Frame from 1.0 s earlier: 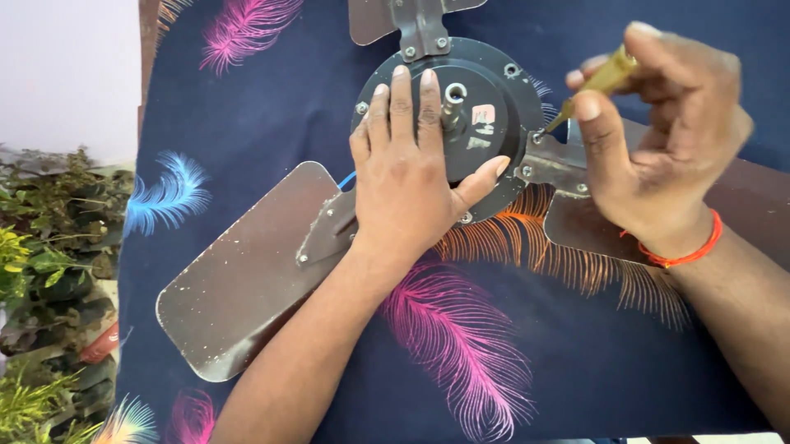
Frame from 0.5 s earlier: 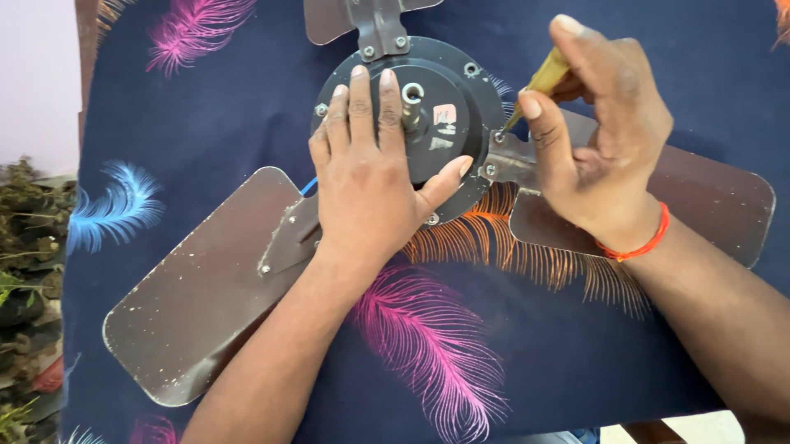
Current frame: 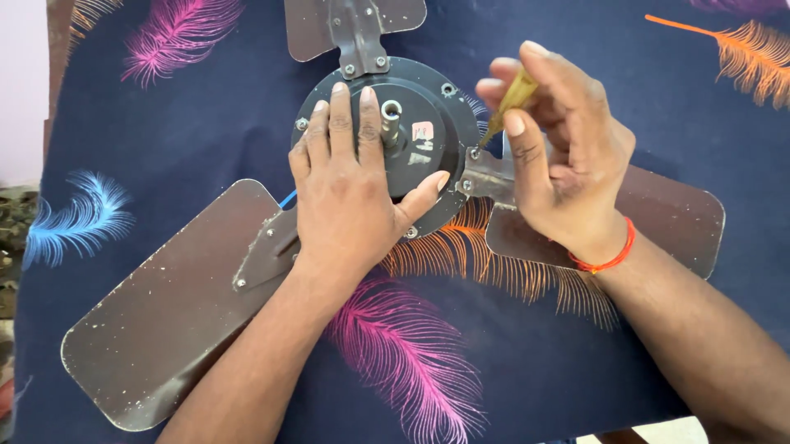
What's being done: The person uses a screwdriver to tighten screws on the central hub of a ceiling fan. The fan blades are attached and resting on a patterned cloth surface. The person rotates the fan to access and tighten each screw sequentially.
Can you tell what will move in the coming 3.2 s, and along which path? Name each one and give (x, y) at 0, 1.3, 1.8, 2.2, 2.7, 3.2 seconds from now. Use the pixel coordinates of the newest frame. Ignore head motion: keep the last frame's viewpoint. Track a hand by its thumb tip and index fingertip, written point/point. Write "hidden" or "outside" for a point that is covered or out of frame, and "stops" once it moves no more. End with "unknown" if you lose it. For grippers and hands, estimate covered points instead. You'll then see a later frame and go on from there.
yellow-handled screwdriver: (512, 99) (507, 103) (526, 102) (525, 109) (519, 104) (518, 125)
right hand: (506, 115)/(535, 63) (500, 115)/(530, 61) (501, 110)/(554, 66) (504, 114)/(530, 57) (502, 117)/(535, 46) (488, 140)/(525, 69)

